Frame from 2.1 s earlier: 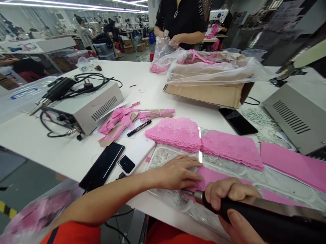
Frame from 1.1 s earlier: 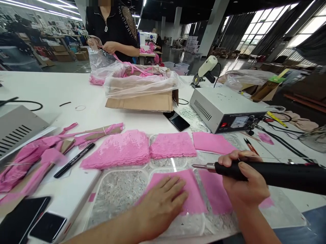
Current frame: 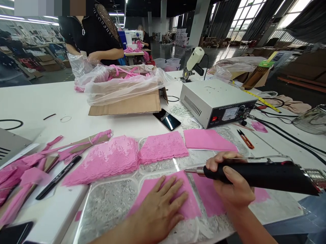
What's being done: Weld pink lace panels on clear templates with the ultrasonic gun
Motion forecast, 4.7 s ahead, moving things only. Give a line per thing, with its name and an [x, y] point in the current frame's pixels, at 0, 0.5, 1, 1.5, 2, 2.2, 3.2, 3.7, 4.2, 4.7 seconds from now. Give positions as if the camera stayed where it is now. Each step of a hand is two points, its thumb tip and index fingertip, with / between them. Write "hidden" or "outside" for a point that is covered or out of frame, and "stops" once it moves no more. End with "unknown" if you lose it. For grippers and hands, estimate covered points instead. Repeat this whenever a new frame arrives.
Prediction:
black ultrasonic welding gun: [265, 176] [261, 176] [257, 176] [247, 178] [194, 178] [185, 176] [175, 185] [169, 190] [159, 199] [144, 216]
left hand: [180, 215]/[188, 194] [180, 215]/[188, 193] [183, 217]/[188, 194] [162, 227]/[167, 206] [132, 238]/[140, 222] [127, 242]/[136, 225] outside/[132, 241] outside outside outside
right hand: [225, 166]/[226, 160] [223, 167]/[224, 161] [218, 167]/[223, 165] [217, 170]/[220, 165] [164, 173]/[168, 171] [159, 173]/[162, 170] [153, 182]/[156, 179] [149, 187]/[153, 185] [141, 196]/[148, 193] [127, 214]/[135, 207]

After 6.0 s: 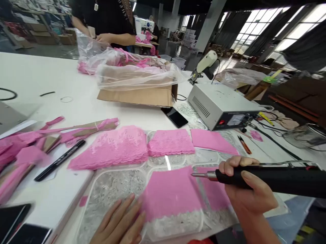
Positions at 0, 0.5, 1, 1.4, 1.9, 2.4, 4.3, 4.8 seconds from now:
black ultrasonic welding gun: [280, 180] [292, 180] [287, 178] [267, 173] [258, 172] [249, 173] [295, 183] [308, 197]
right hand: [240, 172]/[243, 168] [249, 171]/[249, 166] [247, 169]/[248, 165] [231, 165]/[232, 162] [223, 164]/[226, 160] [215, 165]/[219, 161] [254, 174]/[252, 171] [265, 187]/[260, 183]

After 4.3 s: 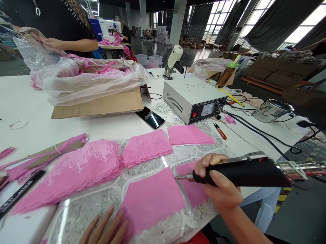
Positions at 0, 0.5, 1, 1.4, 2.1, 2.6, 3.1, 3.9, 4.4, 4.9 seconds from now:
black ultrasonic welding gun: [247, 173] [257, 185] [270, 166] [255, 149] [242, 149] [251, 148] [253, 153] [268, 163] [263, 165] [269, 154]
right hand: [214, 171]/[214, 167] [225, 182]/[221, 178] [233, 164]/[232, 159] [224, 151]/[222, 146] [213, 152]/[212, 147] [220, 150]/[218, 146] [226, 160]/[223, 156] [239, 170]/[233, 167] [235, 174]/[231, 171] [237, 151]/[238, 148]

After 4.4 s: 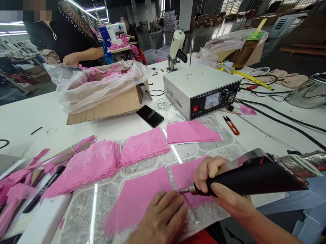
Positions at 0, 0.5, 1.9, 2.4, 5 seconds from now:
black ultrasonic welding gun: [255, 176] [279, 158] [315, 149] outside hidden
left hand: [186, 218]/[188, 207] [173, 193]/[180, 181] stops
right hand: [216, 184]/[214, 179] [231, 154]/[233, 151] [252, 150]/[254, 147] [262, 148]/[266, 146] [322, 170]/outside

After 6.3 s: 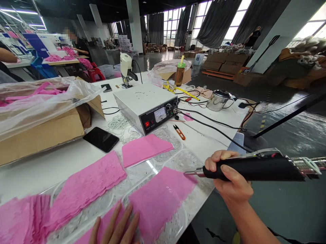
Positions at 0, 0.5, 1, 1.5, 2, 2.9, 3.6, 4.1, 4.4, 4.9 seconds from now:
black ultrasonic welding gun: [260, 167] [253, 166] [261, 165] [261, 174] [204, 165] stops
pink lace panel: [104, 229] [104, 229] [104, 229] [104, 229] [104, 229] outside hidden hidden hidden outside
pink lace panel: [161, 199] [161, 199] [165, 192] [168, 201] [121, 237] outside outside hidden hidden outside
right hand: [223, 165]/[224, 161] [217, 164]/[219, 161] [234, 159]/[239, 154] [232, 170]/[239, 156] outside/[167, 239] outside unknown

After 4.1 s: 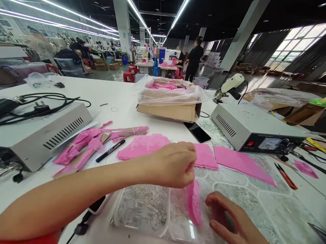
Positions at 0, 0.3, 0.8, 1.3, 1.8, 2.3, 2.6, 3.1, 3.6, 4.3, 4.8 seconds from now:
pink lace panel: [194, 202] [208, 203] [180, 144] [149, 149] hidden hidden hidden hidden hidden hidden hidden
pink lace panel: [194, 199] [207, 200] [180, 142] [150, 147] [148, 144] stops
pink lace panel: hidden hidden [204, 156] [204, 156] [194, 150] [193, 149] [188, 181] [183, 199] stops
pink lace panel: hidden hidden hidden hidden hidden hidden [192, 152] [192, 152] [192, 152] [185, 155] [207, 148]
left hand: [186, 170]/[184, 174] [207, 162]/[209, 169] [152, 121]/[153, 124] [127, 149]/[128, 152] [179, 159]/[177, 155] [186, 149]/[185, 149] [161, 186]/[163, 191] [177, 161]/[176, 157] [177, 160]/[177, 154] [185, 151]/[182, 148] [210, 157]/[196, 155]
right hand: [208, 217]/[207, 210] [197, 204]/[198, 192] [203, 140]/[199, 142] [174, 155]/[168, 154] [200, 160]/[196, 157] [199, 158]/[194, 151] [216, 190]/[202, 185] [197, 164]/[190, 162] [196, 162]/[190, 161] [185, 155]/[184, 152] [211, 133]/[209, 139]

